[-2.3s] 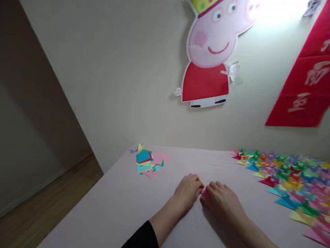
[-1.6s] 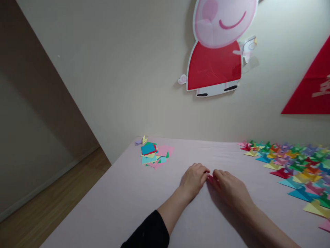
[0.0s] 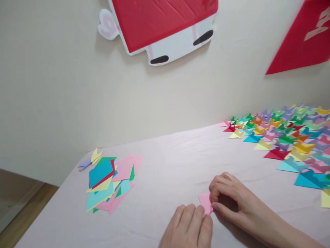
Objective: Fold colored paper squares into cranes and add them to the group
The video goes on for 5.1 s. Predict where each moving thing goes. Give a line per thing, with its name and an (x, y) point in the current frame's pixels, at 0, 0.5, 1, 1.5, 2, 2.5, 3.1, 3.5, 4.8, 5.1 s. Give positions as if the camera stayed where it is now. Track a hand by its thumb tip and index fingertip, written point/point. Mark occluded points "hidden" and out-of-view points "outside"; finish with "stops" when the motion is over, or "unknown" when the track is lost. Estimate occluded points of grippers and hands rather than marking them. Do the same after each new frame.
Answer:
pink origami paper: (206, 203) (205, 202) (205, 202) (205, 201) (205, 201) (206, 200) (210, 204) (207, 199) (199, 202) (198, 202)
left hand: (203, 223)/(206, 217) (206, 225)/(209, 215) (206, 226)/(209, 216) (205, 227)/(208, 215) (206, 225)/(210, 212) (206, 221)/(210, 212) (202, 218)/(203, 219) (218, 232)/(209, 210) (195, 206)/(196, 213) (191, 204)/(195, 210)
right hand: (213, 199)/(220, 209) (209, 196)/(214, 206) (209, 196)/(213, 206) (209, 195)/(212, 206) (209, 195)/(213, 206) (214, 201)/(211, 198) (223, 188)/(217, 190) (225, 213)/(219, 220) (209, 207)/(207, 217) (206, 201)/(205, 209)

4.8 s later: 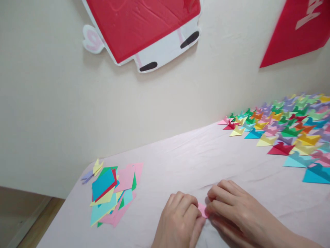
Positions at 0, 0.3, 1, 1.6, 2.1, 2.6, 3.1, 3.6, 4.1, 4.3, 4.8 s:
pink origami paper: (203, 209) (202, 208) (202, 208) (202, 209) (200, 209) (199, 210) (201, 210) (199, 211) (197, 212) (194, 210) (196, 206)
left hand: (199, 214)/(201, 221) (194, 212)/(200, 218) (192, 209)/(198, 213) (191, 209)/(196, 213) (193, 210)/(198, 208) (193, 218)/(199, 211) (191, 221)/(199, 211) (189, 226)/(197, 209) (191, 221)/(198, 207) (189, 217)/(196, 200) (190, 201)/(194, 206)
right hand: (213, 214)/(213, 225) (211, 207)/(210, 216) (207, 203)/(209, 210) (207, 204)/(210, 211) (209, 205)/(207, 209) (205, 207)/(203, 211) (219, 207)/(203, 209) (216, 210)/(204, 210) (205, 213)/(199, 218) (202, 201)/(199, 209) (199, 202)/(203, 208)

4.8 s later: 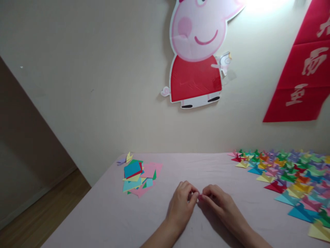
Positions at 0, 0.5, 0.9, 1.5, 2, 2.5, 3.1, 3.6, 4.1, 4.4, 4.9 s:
left hand: (196, 193)/(198, 197) (198, 190)/(196, 195) (197, 195)/(198, 193) (196, 192)/(197, 194) (191, 200)/(200, 201) (194, 203)/(200, 201) (196, 198)/(200, 201) (199, 194)/(199, 198) (199, 193)/(199, 197) (199, 192)/(199, 196) (198, 190)/(200, 196)
right hand: (203, 194)/(204, 201) (201, 195)/(203, 202) (205, 190)/(206, 197) (205, 192)/(209, 198) (208, 200)/(204, 203) (205, 199)/(204, 206) (208, 200)/(206, 205) (208, 195)/(207, 199) (206, 197)/(203, 195) stops

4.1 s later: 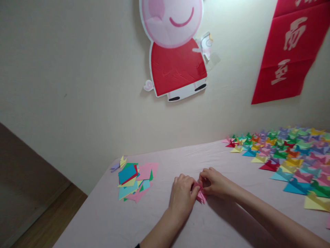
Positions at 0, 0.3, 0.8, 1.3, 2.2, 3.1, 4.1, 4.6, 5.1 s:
pink origami paper: (200, 194) (200, 193) (200, 194) (198, 193) (194, 176) (197, 188) (201, 188) stops
right hand: (204, 189)/(201, 188) (205, 191)/(202, 190) (204, 189)/(203, 190) (202, 187)/(201, 189) (198, 174)/(200, 178) (201, 184)/(197, 187) (203, 182)/(201, 185) (199, 176)/(206, 185) (202, 176)/(206, 185)

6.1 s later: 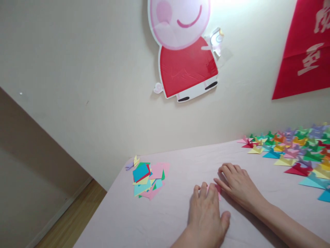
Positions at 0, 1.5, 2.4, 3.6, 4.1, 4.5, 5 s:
pink origami paper: (218, 189) (215, 191) (221, 194) (225, 194) (223, 193) stops
left hand: (232, 212)/(217, 187) (225, 221)/(210, 196) (217, 202)/(223, 195) (220, 190)/(223, 192) (219, 186)/(219, 190) (219, 184)/(219, 187) (217, 182)/(219, 187)
right hand: (218, 177)/(219, 175) (228, 178)/(214, 173) (217, 185)/(214, 181) (231, 188)/(227, 193) (222, 185)/(227, 190) (222, 185)/(225, 190) (223, 187)/(224, 187)

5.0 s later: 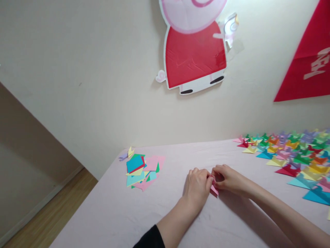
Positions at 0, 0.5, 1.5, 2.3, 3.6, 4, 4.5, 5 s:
left hand: (211, 178)/(212, 183) (210, 176)/(212, 181) (207, 170)/(210, 179) (225, 214)/(217, 193) (228, 214)/(218, 190) (228, 215)/(219, 193) (231, 213)/(221, 190) (239, 213)/(221, 184)
right hand: (216, 182)/(217, 183) (215, 180)/(217, 186) (215, 182)/(217, 183) (214, 181)/(212, 186) (213, 175)/(217, 181) (214, 174)/(216, 180) (212, 176)/(215, 172) (222, 172)/(213, 167)

